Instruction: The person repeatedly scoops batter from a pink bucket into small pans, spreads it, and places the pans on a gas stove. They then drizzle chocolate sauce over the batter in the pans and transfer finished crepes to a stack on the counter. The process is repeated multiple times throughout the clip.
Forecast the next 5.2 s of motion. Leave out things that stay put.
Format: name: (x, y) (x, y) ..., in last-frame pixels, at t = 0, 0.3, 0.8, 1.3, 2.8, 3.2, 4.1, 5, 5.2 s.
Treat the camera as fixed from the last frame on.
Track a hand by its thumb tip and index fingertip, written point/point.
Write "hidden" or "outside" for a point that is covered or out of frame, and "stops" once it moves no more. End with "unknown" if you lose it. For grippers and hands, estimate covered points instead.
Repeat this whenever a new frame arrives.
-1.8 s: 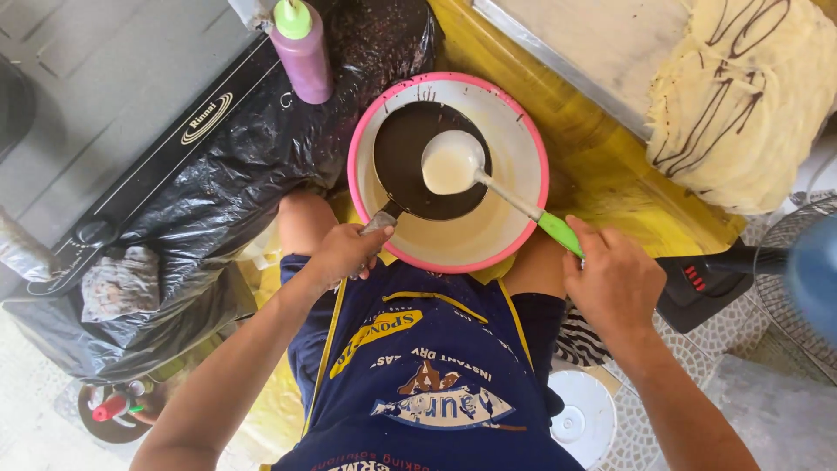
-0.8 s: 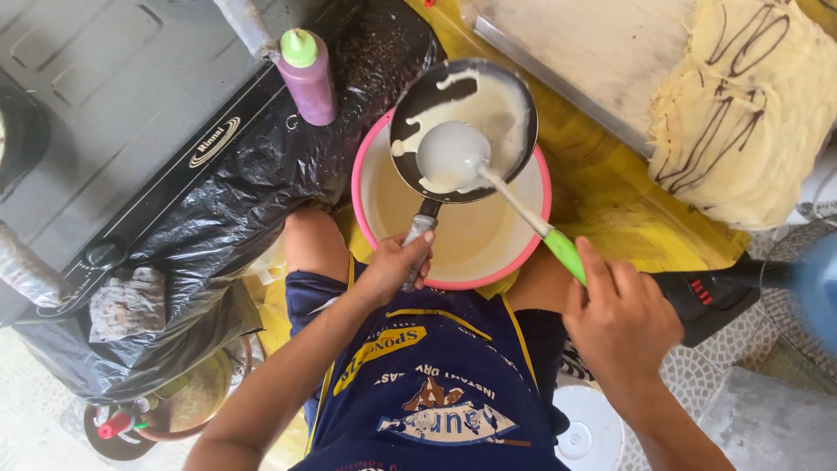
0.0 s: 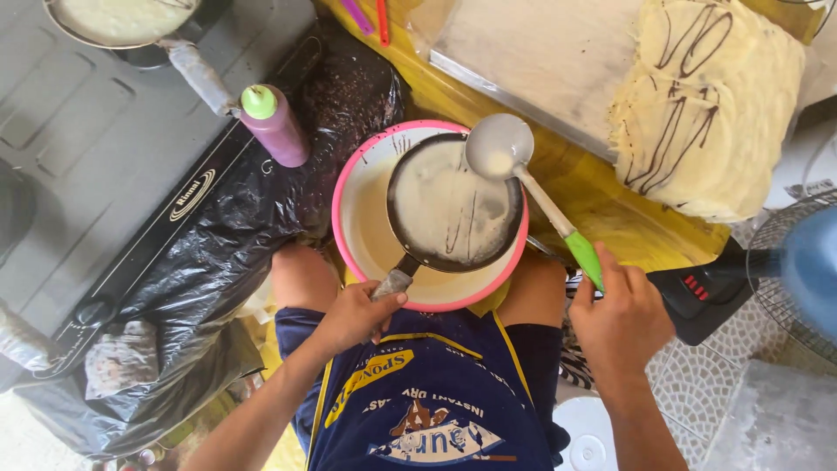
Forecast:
small black frying pan with wrapped handle: (455, 203) (461, 203) (426, 193) (423, 217) outside outside stops
small black frying pan with wrapped handle: outside outside outside outside outside (392, 169) (709, 25) (119, 267) (209, 241)
metal ladle with green handle: (539, 196) (532, 187) (494, 257) (465, 277) (471, 272) stops
purple squeeze bottle with green cap: (275, 127) (275, 127) (275, 127) (275, 127) (275, 127) (275, 127) (275, 127) (280, 124) (311, 109)
thin crepe with chocolate lines: outside outside outside outside outside (395, 166) hidden hidden hidden
left hand: (404, 296)/(390, 312) (409, 298)/(399, 312) (355, 271)/(333, 270) (362, 284)/(341, 285) (1, 315)/(35, 336) outside/(20, 304) (225, 316)/(259, 334) (225, 391)/(228, 401) (253, 367)/(253, 387)
right hand: (588, 274)/(597, 247) (581, 265)/(590, 239) (534, 293)/(533, 270) (494, 292)/(485, 279) (144, 232)/(118, 235) (493, 289)/(450, 267) (726, 144)/(765, 95) (268, 164)/(311, 89) (295, 120)/(338, 75)

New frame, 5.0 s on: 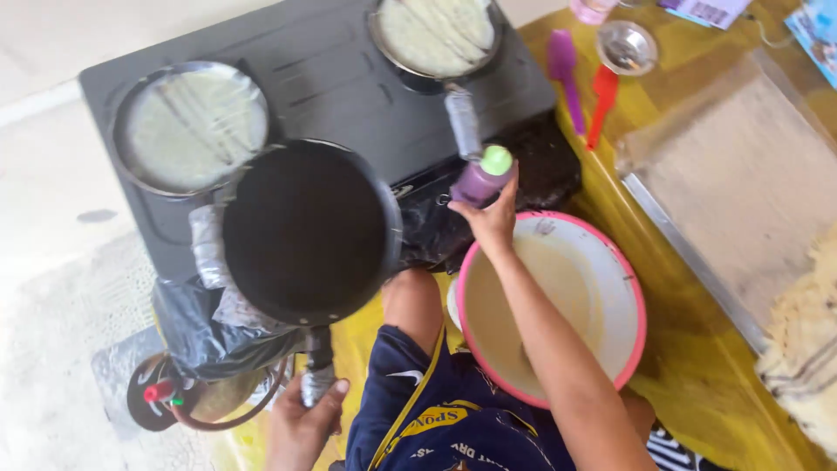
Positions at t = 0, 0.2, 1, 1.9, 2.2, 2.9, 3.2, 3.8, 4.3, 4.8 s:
small black frying pan with wrapped handle: (309, 233) (377, 246) (535, 307) (399, 198) (543, 293) (551, 297) (552, 271) (582, 251) (596, 323) (618, 319)
metal ladle with green handle: (562, 379) (562, 379) (562, 379) (562, 379) (565, 378) (611, 355) (628, 331) (657, 340) (634, 343) (711, 348)
purple squeeze bottle with green cap: (481, 179) (509, 178) (635, 353) (464, 234) (417, 201) stops
left hand: (343, 385)/(337, 394) (378, 377)/(364, 393) (485, 390)/(470, 397) (392, 389)/(379, 375) (469, 374)/(441, 369) (483, 331)/(464, 345) (486, 313)/(470, 332) (514, 347)/(507, 358) (538, 348)/(515, 365) (523, 389)/(512, 398)
right hand: (450, 203)/(518, 163) (490, 180)/(545, 162) (618, 363)/(642, 335) (473, 279)/(487, 254) (604, 409)/(610, 414) (687, 448)/(683, 411) (697, 425)/(694, 384) (749, 451)/(736, 407) (682, 435)/(695, 400) (758, 460)/(770, 419)

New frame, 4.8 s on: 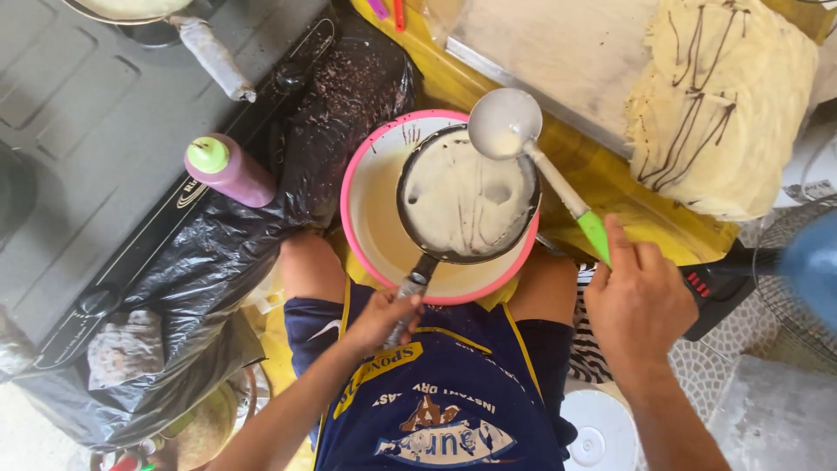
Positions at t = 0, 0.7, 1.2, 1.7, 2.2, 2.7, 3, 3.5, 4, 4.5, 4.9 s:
small black frying pan with wrapped handle: (468, 194) (477, 163) (410, 188) (429, 193) (406, 199) outside outside outside stops
small black frying pan with wrapped handle: (128, 8) (128, 8) (128, 8) (128, 8) (128, 8) outside outside (711, 49) (727, 33) (733, 26) outside
metal ladle with green handle: (555, 179) (515, 202) (489, 255) (479, 265) (476, 257) stops
thin crepe with chocolate lines: (128, 7) (128, 7) (128, 7) (128, 7) (128, 7) outside outside (719, 41) (720, 30) (721, 20) (722, 11)
left hand: (419, 299)/(417, 311) (423, 274)/(419, 291) (367, 264)/(341, 264) (362, 264)/(349, 267) (394, 273)/(395, 288) (293, 100)/(307, 130) (205, 26)/(231, 50) (244, 113)/(326, 108) (395, 231)/(427, 254) (428, 238)/(446, 255) (485, 218)/(470, 196)
right hand: (615, 261)/(610, 220) (585, 271)/(589, 232) (518, 294)/(514, 270) (502, 284)/(505, 279) (278, 75)/(293, 80) outside (530, 101)/(490, 100) (682, 191)/(664, 171) (723, 160)/(764, 120) (737, 154)/(777, 107) (602, 120)/(624, 119)

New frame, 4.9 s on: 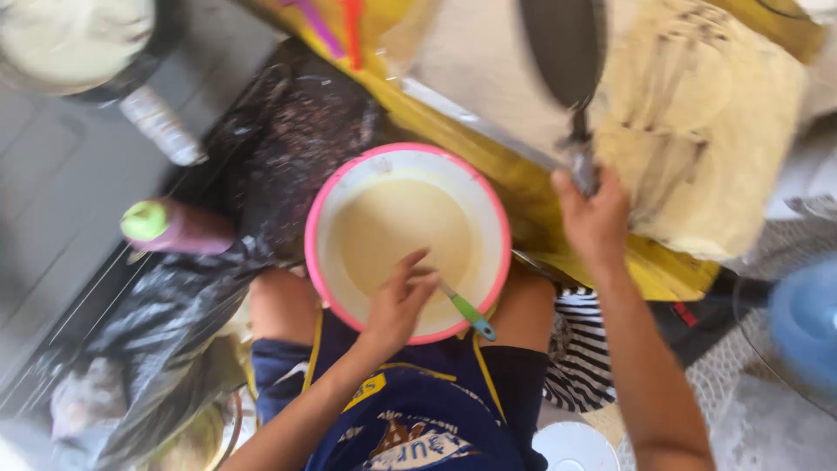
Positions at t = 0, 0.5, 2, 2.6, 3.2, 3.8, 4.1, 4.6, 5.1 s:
small black frying pan with wrapped handle: (565, 42) (8, 238) (190, 239) (103, 269) (393, 229) (364, 178) (356, 167) (354, 165) (348, 164)
purple squeeze bottle with green cap: (177, 228) hidden (318, 229) (234, 231) (166, 234) stops
left hand: (435, 279)/(425, 251) (159, 420)/(157, 408) (239, 390)/(241, 394) (182, 435)/(187, 447) (345, 358)/(334, 387) (338, 287)/(330, 267) (315, 276)/(315, 259) (316, 267)/(314, 246) (315, 262)/(315, 243)
right hand: (557, 176)/(582, 172) (233, 261)/(245, 205) (301, 257)/(314, 188) (246, 198)/(245, 170) (577, 377)/(605, 358) (454, 330)/(477, 296) (444, 316)/(466, 309) (482, 300)/(493, 309) (602, 342)/(615, 317)

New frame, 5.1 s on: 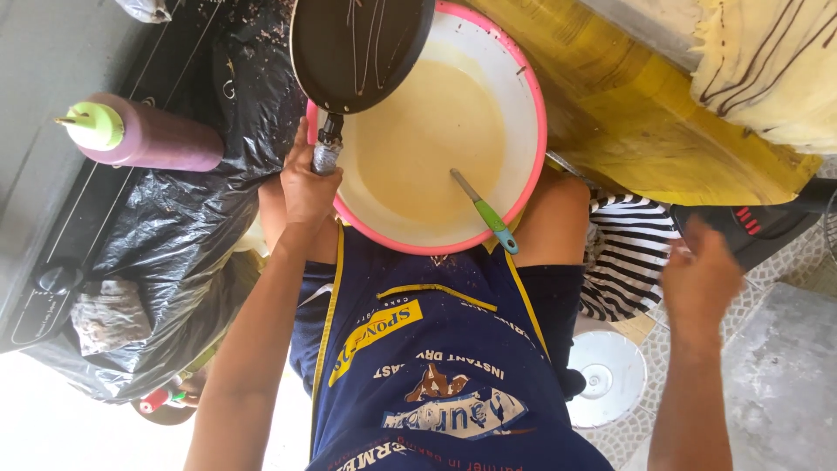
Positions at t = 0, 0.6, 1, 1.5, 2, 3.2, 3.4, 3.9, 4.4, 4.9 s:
small black frying pan with wrapped handle: (361, 39) (334, 103) (366, 118) (412, 130) (393, 105) (481, 128) (468, 124) (416, 127) (403, 114) (377, 112)
metal ladle with green handle: (475, 198) (485, 167) (515, 186) (511, 172) (523, 113) (584, 131) (571, 140) (528, 194) (507, 196) (476, 200)
left hand: (332, 170)/(330, 146) (327, 236)/(324, 260) (332, 232)/(321, 258) (362, 212)/(353, 248) (346, 222)/(357, 247) (413, 242)/(408, 260) (402, 234)/(396, 252) (356, 214)/(318, 231) (356, 215)/(320, 231) (331, 212)/(299, 222)
right hand: (674, 253)/(693, 225) (527, 183)/(527, 185) (589, 220)/(589, 196) (615, 239)/(605, 205) (636, 200)/(626, 163) (643, 233)/(664, 197) (633, 226)/(656, 192) (580, 249)/(576, 216) (546, 225)/(548, 228) (498, 218)/(517, 227)

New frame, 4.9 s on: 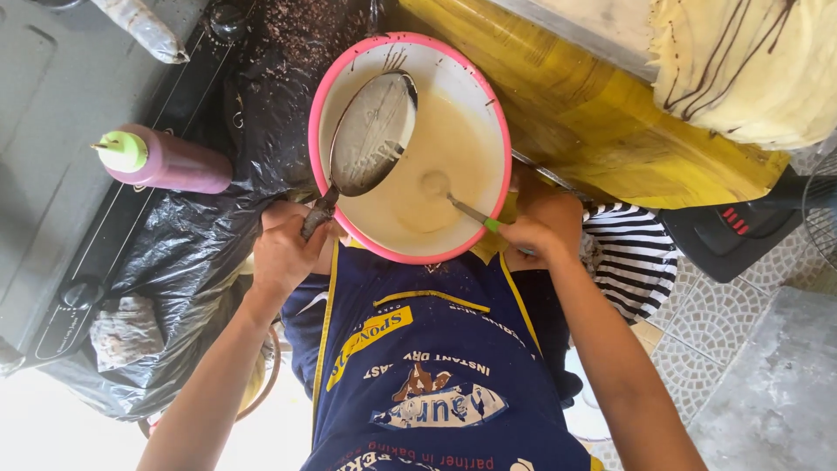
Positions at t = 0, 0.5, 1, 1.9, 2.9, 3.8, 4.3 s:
small black frying pan with wrapped handle: (373, 133) (365, 127) (358, 100) (314, 106) (308, 105) (284, 118) (309, 126)
metal ladle with green handle: (471, 212) (464, 224) (445, 234) (445, 234) (412, 202) (447, 234) (476, 214)
white batter bowl with pink rim: (411, 148) (413, 150) (418, 151) (425, 145) (427, 157) stops
left hand: (334, 227)/(304, 238) (325, 224)/(303, 237) (344, 247)/(339, 269) (316, 271)/(319, 281) (316, 266)/(316, 282) (305, 299)/(309, 312) (333, 302)/(331, 315)
right hand: (492, 228)/(512, 236) (468, 230)/(474, 240) (437, 235)/(446, 246) (470, 237)/(479, 240) (428, 201)/(421, 189) (482, 270)/(457, 258) (509, 256)/(507, 250)

